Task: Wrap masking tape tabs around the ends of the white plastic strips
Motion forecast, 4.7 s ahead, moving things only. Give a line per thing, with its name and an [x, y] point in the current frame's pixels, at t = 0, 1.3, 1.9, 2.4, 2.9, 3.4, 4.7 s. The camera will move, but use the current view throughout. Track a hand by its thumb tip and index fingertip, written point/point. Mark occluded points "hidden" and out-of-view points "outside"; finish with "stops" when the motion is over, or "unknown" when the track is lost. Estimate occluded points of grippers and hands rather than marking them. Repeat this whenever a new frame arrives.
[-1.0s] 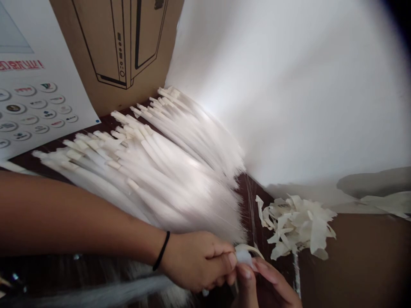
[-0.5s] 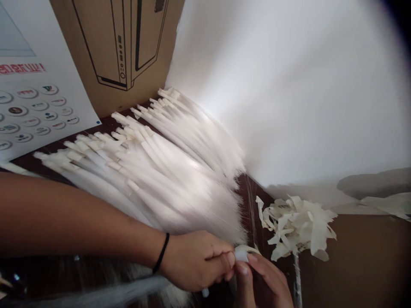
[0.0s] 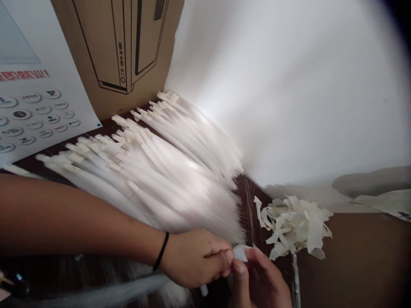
left hand: [238, 260]/[222, 276] [234, 261]/[223, 278] [235, 267]/[224, 285] [236, 258]/[223, 275] [235, 258]/[223, 274] [233, 257]/[222, 272] [231, 255]/[220, 271]
right hand: [237, 261]/[244, 254] [239, 266]/[238, 266] [238, 265]/[247, 257] [236, 260]/[246, 262] [237, 258]/[239, 261] [236, 257]/[240, 259] [232, 258]/[234, 256]

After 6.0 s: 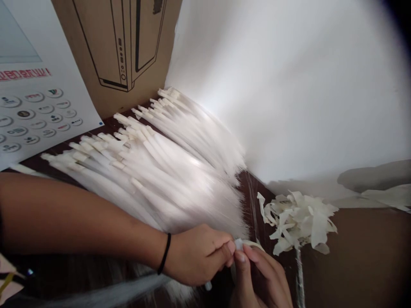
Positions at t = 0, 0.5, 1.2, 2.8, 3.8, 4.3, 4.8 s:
bundle of thin white plastic strips: [153, 281] [153, 281] [152, 280] [153, 273] [154, 293] hidden [128, 297]
roll of masking tape: [250, 262] [250, 262] [250, 262] [250, 262] [250, 262] [248, 279] outside
left hand: [235, 249]/[224, 266] [236, 249]/[224, 265] [236, 246]/[224, 264] [235, 245]/[221, 259] [277, 247]/[237, 265] [334, 186]/[280, 236] [229, 230]/[192, 238]
right hand: [238, 252]/[240, 250] [237, 253]/[238, 251] [236, 253]/[243, 247] [236, 248]/[236, 240] [276, 280]/[269, 275] unknown

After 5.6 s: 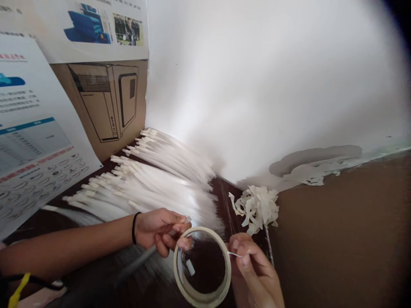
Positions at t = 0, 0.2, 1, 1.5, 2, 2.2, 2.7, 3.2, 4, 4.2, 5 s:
bundle of thin white plastic strips: [143, 258] [142, 259] [141, 259] [141, 261] [128, 255] [137, 263] [143, 275] [143, 286] [140, 289] [139, 290] [137, 294]
roll of masking tape: [202, 267] [205, 248] [203, 246] [204, 248] [215, 263] [207, 259] [206, 267] [210, 275] [207, 268] [208, 282] [209, 281]
left hand: [189, 222]/[174, 228] [188, 212]/[174, 222] [185, 212]/[173, 222] [187, 214]/[175, 224] [203, 206]/[187, 226] [221, 227]/[201, 243] [205, 244]/[200, 255] [201, 255]/[197, 265] [202, 253]/[196, 262] [203, 256]/[194, 266] [206, 249]/[196, 275]
right hand: [242, 256]/[237, 258] [275, 267]/[267, 268] [252, 254]/[245, 230] [238, 257]/[236, 251] [230, 248]/[229, 259] [221, 241]/[211, 249] [216, 246]/[221, 242] [211, 246]/[215, 237] [209, 248]/[216, 230] [209, 250]/[215, 230] [210, 255]/[207, 255]

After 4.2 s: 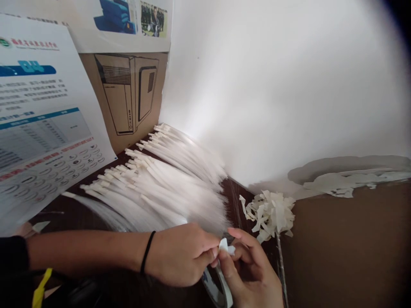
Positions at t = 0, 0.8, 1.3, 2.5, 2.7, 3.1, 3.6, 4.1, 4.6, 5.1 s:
bundle of thin white plastic strips: [151, 282] [150, 287] [151, 280] [155, 279] [153, 273] [151, 270] [148, 275] [145, 261] [150, 274] [147, 263]
roll of masking tape: [217, 282] [220, 283] [213, 271] [219, 260] [220, 258] [217, 254] [213, 250] [213, 260] [208, 244] [216, 260]
left hand: [216, 258]/[207, 266] [220, 250]/[210, 277] [231, 238]/[207, 251] [244, 259]/[213, 264] [238, 277]/[207, 272] [220, 242]/[215, 264] [223, 270]/[207, 268] [221, 235]/[207, 251] [239, 261]/[208, 264] [231, 227]/[206, 242]
right hand: [221, 251]/[227, 231] [223, 257]/[221, 257] [222, 251]/[224, 240] [223, 258]/[219, 264] [221, 259]/[223, 253] [224, 244]/[222, 251] [228, 258]/[220, 254] [217, 241]/[218, 228] [217, 241]/[213, 236] [217, 240]/[211, 242]

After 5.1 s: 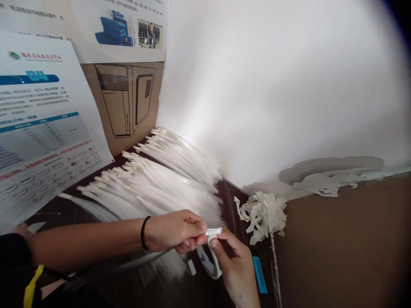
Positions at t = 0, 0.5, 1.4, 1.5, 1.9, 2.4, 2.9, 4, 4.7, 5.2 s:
left hand: [220, 223]/[199, 240] [218, 232]/[201, 245] [220, 230]/[201, 245] [219, 234]/[203, 248] [220, 242]/[200, 254] [213, 237]/[208, 238] [214, 239]/[202, 249] [225, 244]/[204, 256] [222, 233]/[203, 248] [228, 233]/[203, 247]
right hand: [210, 239]/[205, 241] [218, 248]/[214, 252] [216, 245]/[211, 242] [217, 245]/[211, 242] [211, 246]/[209, 240] [213, 238]/[209, 238] [214, 242]/[210, 247] [214, 246]/[211, 236] [211, 245]/[210, 231] [210, 245]/[207, 242]

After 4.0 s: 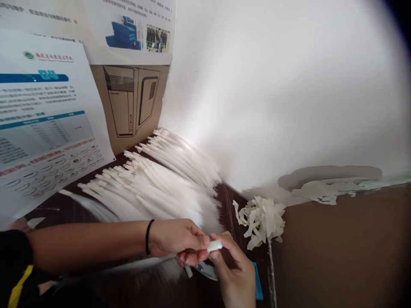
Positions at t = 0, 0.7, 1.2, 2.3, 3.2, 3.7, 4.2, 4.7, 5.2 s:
bundle of thin white plastic strips: [145, 263] [138, 255] [140, 257] [144, 270] [140, 260] [141, 263] [136, 254] [140, 240] [140, 240]
left hand: [223, 247]/[201, 258] [220, 235]/[200, 250] [226, 235]/[200, 249] [220, 258]/[199, 264] [222, 251]/[198, 264] [213, 250]/[197, 256] [205, 227]/[196, 239] [206, 225]/[200, 229] [202, 228]/[198, 234]
right hand: [211, 248]/[208, 238] [208, 247]/[208, 233] [207, 247]/[205, 244] [209, 256]/[205, 256] [207, 247]/[207, 242] [210, 253]/[207, 247] [215, 251]/[211, 244] [228, 255]/[220, 249] [216, 249]/[213, 252]

